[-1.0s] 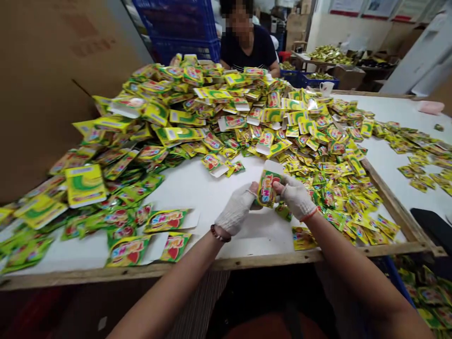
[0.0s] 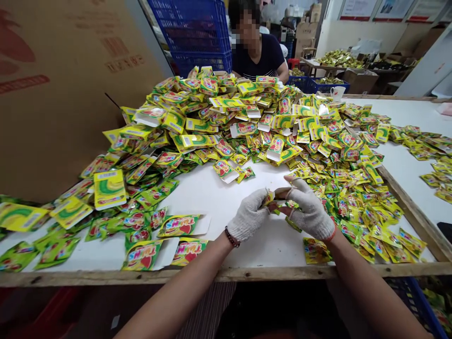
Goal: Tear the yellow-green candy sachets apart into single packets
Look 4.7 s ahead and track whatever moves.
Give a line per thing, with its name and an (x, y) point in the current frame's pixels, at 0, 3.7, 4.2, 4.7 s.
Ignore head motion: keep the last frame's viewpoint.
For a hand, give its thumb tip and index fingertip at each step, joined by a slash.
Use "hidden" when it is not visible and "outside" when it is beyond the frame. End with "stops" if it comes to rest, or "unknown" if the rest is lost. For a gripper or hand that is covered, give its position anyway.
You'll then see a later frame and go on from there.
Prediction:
small yellow-green candy box: (276, 200) hidden (276, 201) (272, 238)

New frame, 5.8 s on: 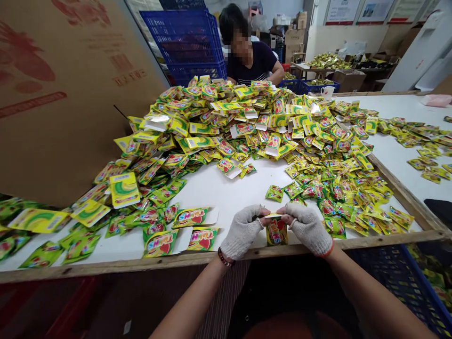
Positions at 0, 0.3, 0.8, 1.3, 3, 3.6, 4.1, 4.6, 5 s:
small yellow-green candy box: (276, 230) (277, 231) (277, 233) (265, 214) (280, 224) hidden hidden hidden hidden
small yellow-green candy box: (192, 218) (192, 218) (192, 218) (192, 218) (213, 194) (265, 228) (265, 233) (267, 233) (274, 227)
left hand: (271, 218)/(269, 214) (271, 215)/(270, 216) (268, 234)/(279, 227) (262, 208)/(269, 203) (220, 189)/(210, 183) (259, 222)/(258, 220) (260, 223)/(262, 221) (256, 229)/(265, 228) (229, 233)/(239, 217)
right hand: (282, 215)/(278, 215) (279, 215)/(277, 218) (292, 228)/(275, 229) (278, 231)/(268, 233) (292, 212)/(289, 200) (272, 217)/(266, 216) (271, 221)/(267, 224) (275, 226)/(264, 226) (282, 211)/(276, 209)

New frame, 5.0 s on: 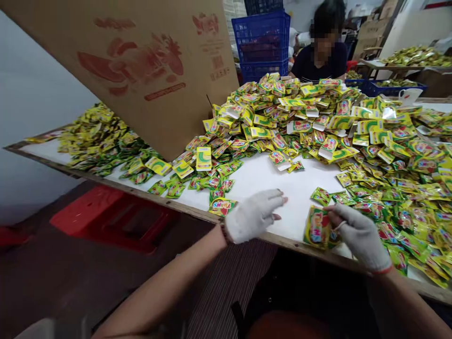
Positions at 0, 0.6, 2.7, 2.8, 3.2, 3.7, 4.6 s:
small yellow-green candy box: hidden hidden (315, 218) (327, 215) (334, 205) stops
small yellow-green candy box: (222, 206) (222, 206) (263, 208) (263, 206) (259, 200) (281, 219) (281, 224)
right hand: (331, 214)/(322, 211) (314, 217)/(310, 206) (321, 204)/(312, 205) (330, 199)/(323, 201) (299, 222)/(292, 218) (289, 213)/(284, 207) (293, 215)/(285, 220)

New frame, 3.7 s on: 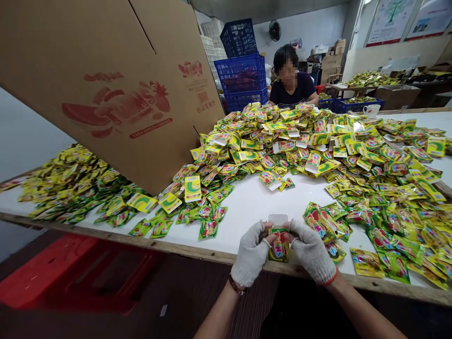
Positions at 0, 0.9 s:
left hand: (275, 233)/(272, 226) (273, 236)/(277, 235)
right hand: (287, 234)/(281, 229) (290, 236)/(283, 243)

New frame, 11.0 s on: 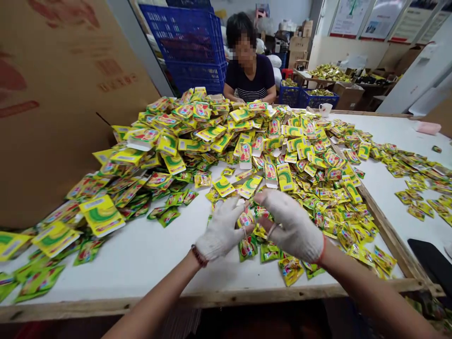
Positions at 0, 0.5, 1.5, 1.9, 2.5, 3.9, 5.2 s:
small yellow-green candy box: hidden (233, 214) (186, 223) stops
yellow-green candy sachets: hidden hidden hidden hidden hidden (307, 236) (278, 232)
right hand: (261, 225)/(250, 203) (301, 233)/(292, 220) (297, 224)/(300, 236) (290, 215)/(291, 207) (302, 210)/(299, 209) (308, 232)/(304, 225) (280, 228)/(281, 226)

